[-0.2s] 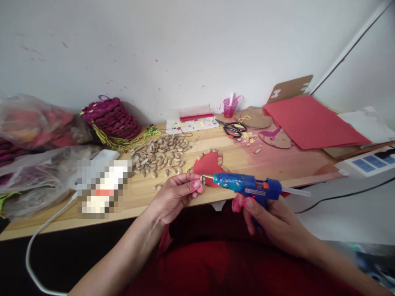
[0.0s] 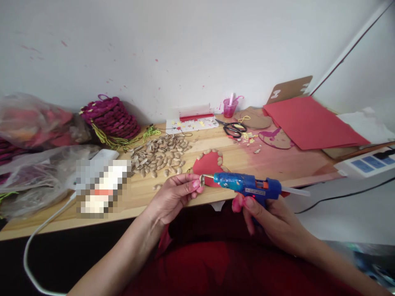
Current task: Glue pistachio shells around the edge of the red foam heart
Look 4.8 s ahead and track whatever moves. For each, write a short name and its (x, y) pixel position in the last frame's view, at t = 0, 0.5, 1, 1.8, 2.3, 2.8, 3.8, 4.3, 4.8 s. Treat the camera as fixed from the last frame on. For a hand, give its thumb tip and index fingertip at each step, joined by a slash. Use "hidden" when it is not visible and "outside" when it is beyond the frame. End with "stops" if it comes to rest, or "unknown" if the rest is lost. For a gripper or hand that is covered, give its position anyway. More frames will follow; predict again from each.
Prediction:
blue hot glue gun: (251, 187) (250, 187) (252, 186) (249, 194) (251, 194) (252, 193) (254, 166) stops
pistachio shell: (202, 179) (202, 180) (201, 179) (199, 176) (200, 176) (200, 177) (217, 182) (219, 183) (220, 184)
left hand: (202, 183)/(200, 180) (201, 182)/(200, 180) (200, 182)/(199, 179) (199, 180)/(197, 176) (199, 181)/(197, 177) (200, 181)/(197, 176) (213, 180)/(215, 183) (218, 182)/(216, 184) (218, 183)/(215, 186)
right hand: (244, 198)/(239, 212) (243, 197)/(238, 211) (245, 198)/(239, 212) (243, 207)/(243, 220) (243, 207)/(245, 222) (245, 205)/(245, 221) (249, 167)/(240, 175) (246, 168)/(237, 173) (245, 168)/(236, 174)

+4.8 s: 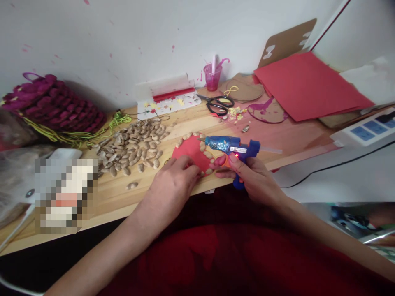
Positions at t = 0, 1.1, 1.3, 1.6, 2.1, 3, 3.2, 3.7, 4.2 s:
blue hot glue gun: (236, 150) (232, 151) (232, 151) (231, 151) (232, 150) (230, 147) (229, 149) (229, 147) (229, 145)
left hand: (199, 173)/(197, 176) (190, 174)/(196, 170) (189, 172)/(195, 172) (196, 173)/(197, 174) (199, 175)/(199, 179) (202, 188)/(205, 179) stops
right hand: (227, 154)/(219, 161) (225, 157)/(217, 163) (225, 157)/(217, 162) (225, 156)/(215, 158) (223, 156)/(217, 159) (220, 155)/(218, 160) (216, 156)/(218, 161) (219, 154)/(220, 161) (225, 145)/(223, 160)

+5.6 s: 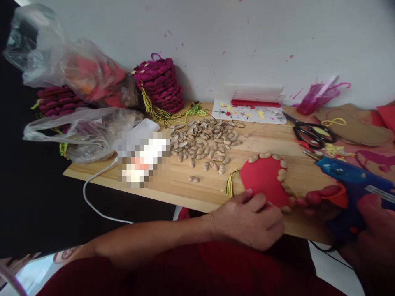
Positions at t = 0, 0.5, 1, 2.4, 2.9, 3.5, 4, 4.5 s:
blue hot glue gun: hidden (364, 186) (371, 191) (368, 192) (368, 189) (368, 189) (371, 189) (388, 200)
pistachio shell: hidden hidden hidden hidden hidden hidden (205, 174) (218, 174)
left hand: (277, 224)/(277, 215) (277, 229)/(275, 216) (262, 223)/(267, 204) (195, 177)/(195, 178) (193, 175)/(196, 177) (203, 168)/(210, 167) (205, 170)/(204, 174) (217, 175)/(214, 174)

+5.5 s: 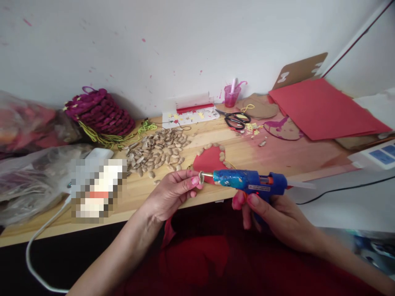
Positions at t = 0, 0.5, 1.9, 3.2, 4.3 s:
blue hot glue gun: (252, 183) (251, 184) (250, 181) (251, 188) (255, 160)
pistachio shell: (201, 177) (201, 179) (200, 176) (198, 174) (209, 179)
right hand: (247, 196)/(239, 207) (245, 196)/(239, 208) (244, 192)/(238, 207) (244, 201)/(239, 214) (250, 161)/(241, 170)

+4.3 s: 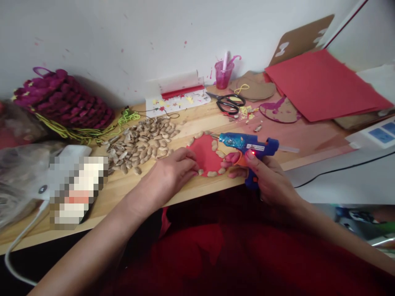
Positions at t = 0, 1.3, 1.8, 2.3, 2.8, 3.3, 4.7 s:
blue hot glue gun: (251, 148) (248, 148) (247, 148) (247, 147) (248, 149) (249, 142) (249, 140)
left hand: (196, 170)/(200, 171) (197, 172)/(200, 173) (198, 172)/(201, 171) (181, 186)/(198, 172) (205, 197)/(205, 174) (211, 197)/(205, 172) (211, 195)/(207, 174)
right hand: (245, 150)/(235, 160) (240, 152)/(233, 159) (241, 152)/(233, 160) (240, 151)/(230, 154) (238, 154)/(231, 158) (243, 142)/(239, 150) (250, 141)/(236, 153)

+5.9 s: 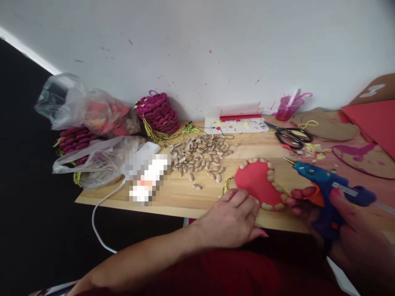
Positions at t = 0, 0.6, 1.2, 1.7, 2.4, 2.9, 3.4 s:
blue hot glue gun: (329, 185) (345, 188) (340, 188) (341, 177) (337, 176) (337, 178) (333, 176)
left hand: (271, 240)/(260, 201) (252, 219)/(260, 197) (186, 174)/(192, 169) (164, 168)/(168, 164) (173, 170)/(174, 173) (176, 181)/(178, 182) (179, 169)/(180, 169)
right hand: (325, 191)/(306, 191) (360, 195)/(322, 194) (334, 182)/(317, 192) (341, 183)/(323, 186) (332, 185)/(319, 186) (326, 186)/(320, 185) (325, 188)/(324, 186)

